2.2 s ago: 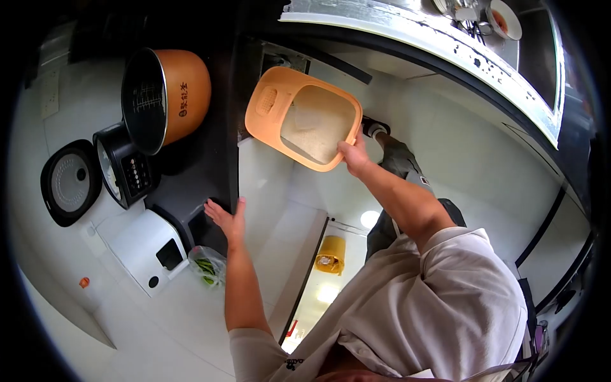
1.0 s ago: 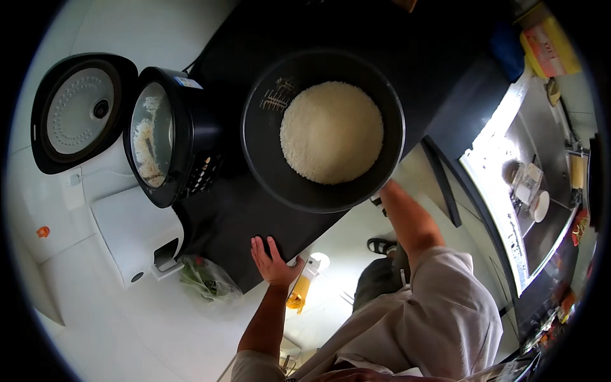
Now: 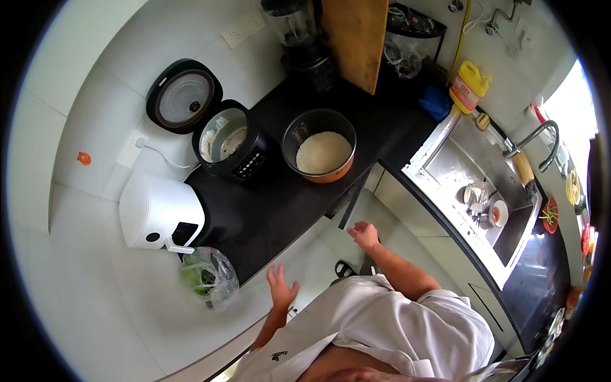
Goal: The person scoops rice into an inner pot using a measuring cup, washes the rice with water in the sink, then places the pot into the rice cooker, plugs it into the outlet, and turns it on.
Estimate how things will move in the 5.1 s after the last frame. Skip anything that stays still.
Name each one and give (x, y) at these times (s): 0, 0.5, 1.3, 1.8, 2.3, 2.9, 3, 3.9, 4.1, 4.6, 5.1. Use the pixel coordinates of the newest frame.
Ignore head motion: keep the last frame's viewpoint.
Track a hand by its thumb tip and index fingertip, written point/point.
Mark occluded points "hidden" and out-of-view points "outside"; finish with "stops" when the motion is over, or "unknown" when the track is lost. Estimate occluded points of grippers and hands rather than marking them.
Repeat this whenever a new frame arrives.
orange and black inner pot: (320, 145) (318, 144) (489, 192) (508, 200) (506, 195) (497, 190) (498, 194) (495, 201) stops
left hand: (296, 283)/(281, 264) (306, 314)/(299, 307) (383, 161)/(385, 152) (505, 159)/(512, 148) (503, 156)/(498, 151) (490, 198)/(487, 198) (487, 203)/(487, 202) stops
right hand: (348, 232)/(355, 224) (331, 161)/(332, 161) (487, 224)/(486, 214) (509, 225)/(506, 217) (508, 221)/(505, 214) (503, 216)/(499, 209) (503, 220)/(500, 213) (501, 225)/(497, 218) stops

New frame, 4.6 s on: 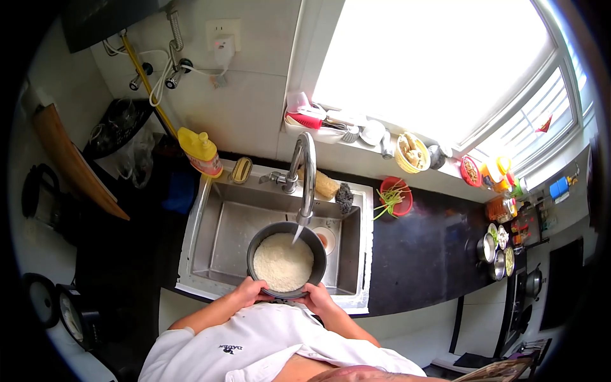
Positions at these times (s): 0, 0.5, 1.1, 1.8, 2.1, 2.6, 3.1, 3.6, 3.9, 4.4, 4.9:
orange and black inner pot: (286, 260) (285, 259) (288, 263) (289, 269) (289, 269) (287, 267) (289, 271) (289, 267) (292, 268) stops
right hand: (302, 289)/(296, 280) (301, 287)/(295, 280) (302, 293)/(296, 286) (304, 296)/(309, 295) (320, 287)/(330, 285) (268, 268)/(282, 249) (294, 283)/(291, 282) (279, 265)/(287, 251) (282, 298)/(272, 287) (287, 299)/(294, 279) (275, 273)/(282, 248)

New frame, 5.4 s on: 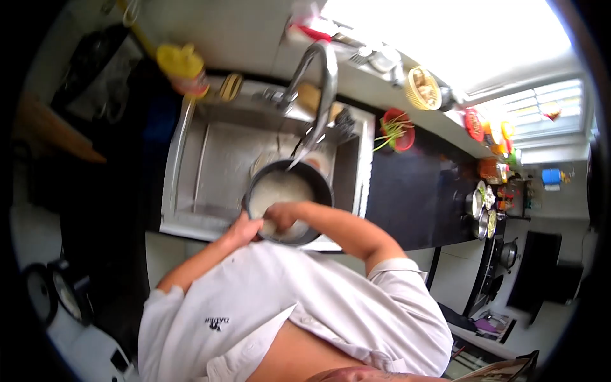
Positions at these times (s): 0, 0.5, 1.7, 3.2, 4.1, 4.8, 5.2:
orange and black inner pot: (288, 202) (288, 203) (288, 204) (289, 202) (288, 203) (302, 202) (328, 207)
left hand: (262, 223)/(264, 220) (261, 224)/(260, 206) (261, 224)/(260, 205) (259, 224)/(257, 197) (261, 223)/(257, 197) (270, 220)/(278, 204) (296, 225)/(300, 210)
right hand: (282, 234)/(269, 226) (272, 210)/(269, 186) (276, 210)/(269, 190) (276, 212)/(267, 191) (316, 182)/(322, 174) (342, 192)/(343, 177) (370, 200)/(368, 184)

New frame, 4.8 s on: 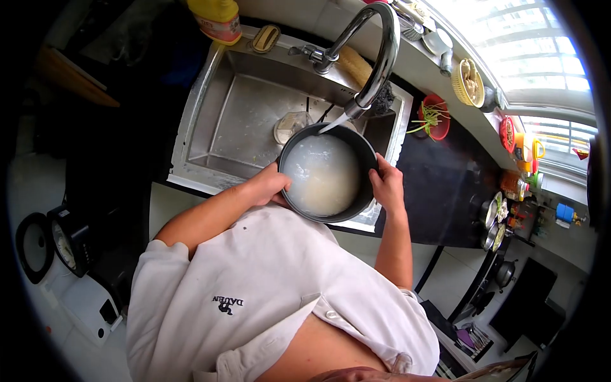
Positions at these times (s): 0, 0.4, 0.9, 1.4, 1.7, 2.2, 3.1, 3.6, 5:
orange and black inner pot: (328, 173) (356, 184) (365, 195) (369, 197) (369, 198) (371, 198) (372, 195) (327, 159) (308, 168)
left hand: (290, 187)/(301, 170) (317, 197)/(324, 180) (326, 205)/(335, 181) (330, 207)/(337, 183) (329, 209)/(340, 188) (332, 210)/(343, 190) (331, 209)/(340, 193) (287, 155)/(292, 138) (268, 163)/(279, 136)
right hand: (373, 170)/(375, 155) (401, 185)/(402, 168) (409, 191)/(409, 177) (413, 192)/(413, 181) (415, 188)/(414, 178) (416, 186)/(416, 181) (417, 180)/(417, 177) (366, 176)/(375, 167) (289, 160)/(287, 146)

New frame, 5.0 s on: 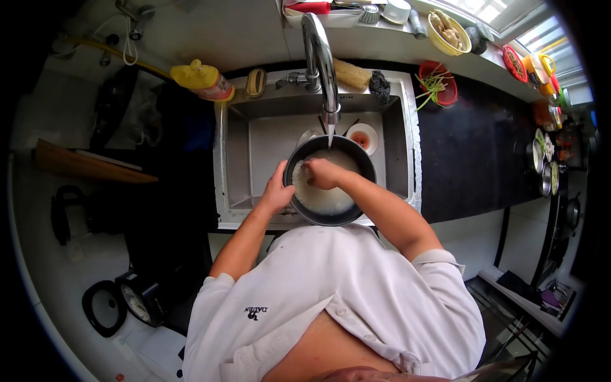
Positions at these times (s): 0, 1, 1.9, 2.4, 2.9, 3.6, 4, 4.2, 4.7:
right hand: (312, 179)/(308, 168) (314, 182)/(311, 173) (334, 214)/(332, 211) (336, 190)/(323, 180) (335, 182)/(324, 171) (331, 190)/(326, 182) (357, 179)/(344, 162) (348, 107)/(342, 101) (312, 108)/(290, 90)

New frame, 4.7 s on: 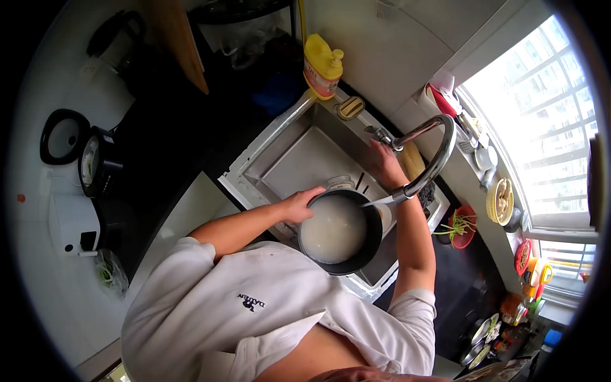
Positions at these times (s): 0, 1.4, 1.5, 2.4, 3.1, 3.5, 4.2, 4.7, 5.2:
orange and black inner pot: (340, 231) (284, 187) (255, 169) (205, 129) (200, 128) (200, 129) (193, 129) stops
left hand: (311, 212)/(328, 196) (246, 167)/(253, 148) (219, 156)/(226, 135) (180, 131)/(182, 115) stops
right hand: (376, 169)/(374, 141) (313, 219)/(315, 216) (287, 198)/(288, 196) (231, 129)/(245, 122) (195, 152)/(198, 143) (207, 156)/(209, 151) (224, 150)/(219, 142) (206, 143)/(211, 135) (212, 141)/(215, 133)

